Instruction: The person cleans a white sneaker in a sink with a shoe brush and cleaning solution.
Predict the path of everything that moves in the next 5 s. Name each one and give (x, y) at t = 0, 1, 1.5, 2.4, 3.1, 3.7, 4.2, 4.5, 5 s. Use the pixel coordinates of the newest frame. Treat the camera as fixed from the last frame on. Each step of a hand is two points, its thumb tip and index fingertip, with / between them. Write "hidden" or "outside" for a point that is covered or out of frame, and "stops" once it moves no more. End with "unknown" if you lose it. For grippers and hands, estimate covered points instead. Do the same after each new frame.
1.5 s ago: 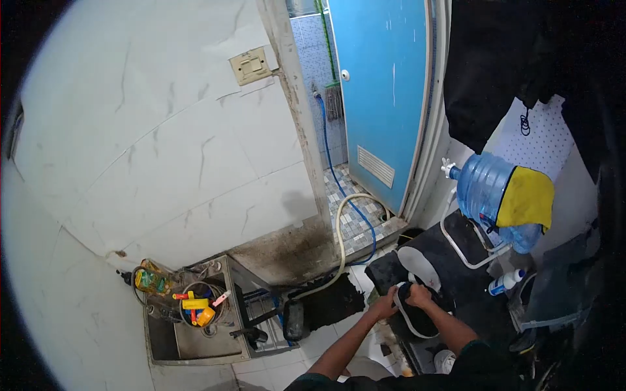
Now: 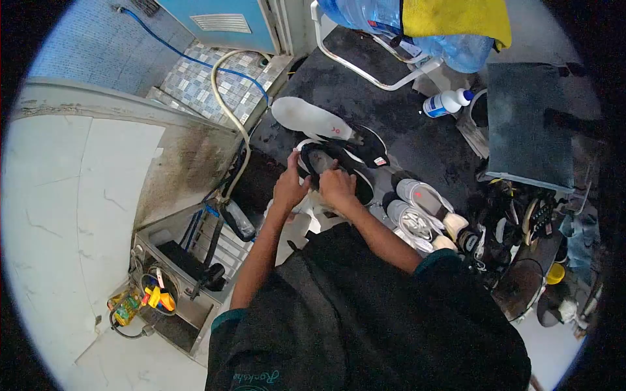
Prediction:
grey insole with red logo: (321, 162) (322, 163) (323, 164) (321, 162) (322, 160) (327, 166) (316, 155) (315, 151) (309, 144)
black sneaker with white sole: (335, 173) (335, 173) (336, 173) (337, 172) (337, 172) (338, 173) (337, 176) (337, 174) (319, 166)
left hand: (309, 179)/(294, 151) (309, 180)/(294, 152) (310, 180)/(295, 153) (313, 176)/(297, 151) (317, 169)/(301, 148) (315, 162)/(307, 141) (291, 144)/(285, 143) (289, 138)/(283, 135) (301, 149)/(289, 142)
right hand: (323, 180)/(329, 179) (333, 170)/(337, 162) (334, 172)/(335, 175) (334, 165)/(337, 165) (331, 160)/(334, 161) (340, 168)/(344, 165) (334, 178)/(341, 157) (337, 177)/(342, 161) (343, 163)/(345, 157)

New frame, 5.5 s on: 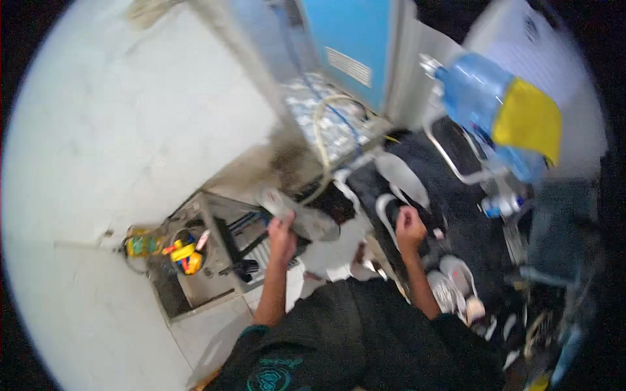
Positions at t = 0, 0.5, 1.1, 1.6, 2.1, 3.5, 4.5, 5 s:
grey insole with red logo: (298, 216) (197, 303) (181, 281) (182, 274) (186, 274) (186, 284) (193, 275) (194, 277)
left hand: (291, 213)/(291, 209) (195, 302)/(193, 297) (177, 280)/(177, 275) (175, 269)/(177, 265) (178, 266)/(179, 264) (182, 287)/(187, 286) (187, 268)/(188, 266) (187, 265)/(191, 264)
right hand: (402, 213)/(403, 210) (159, 65)/(157, 30) (148, 19)/outside (140, 32)/outside (138, 36)/outside (182, 273)/(186, 269) (193, 286)/(198, 282) (189, 285)/(195, 279)

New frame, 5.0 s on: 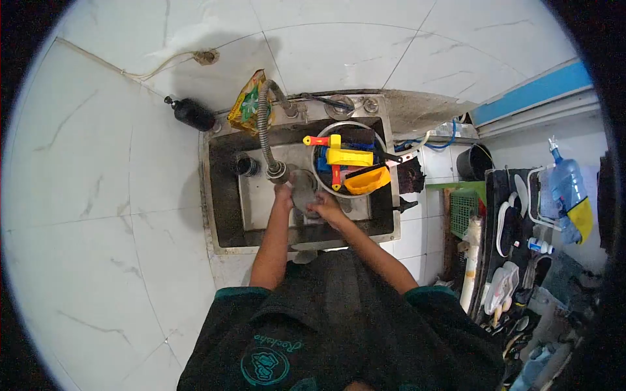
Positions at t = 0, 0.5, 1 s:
grey insole with red logo: (304, 194) (298, 197) (285, 196)
left hand: (292, 172)/(294, 172) (286, 171)/(284, 172) (267, 179)/(274, 176)
right hand: (306, 206)/(310, 198) (302, 209)/(304, 202) (348, 167)/(346, 147)

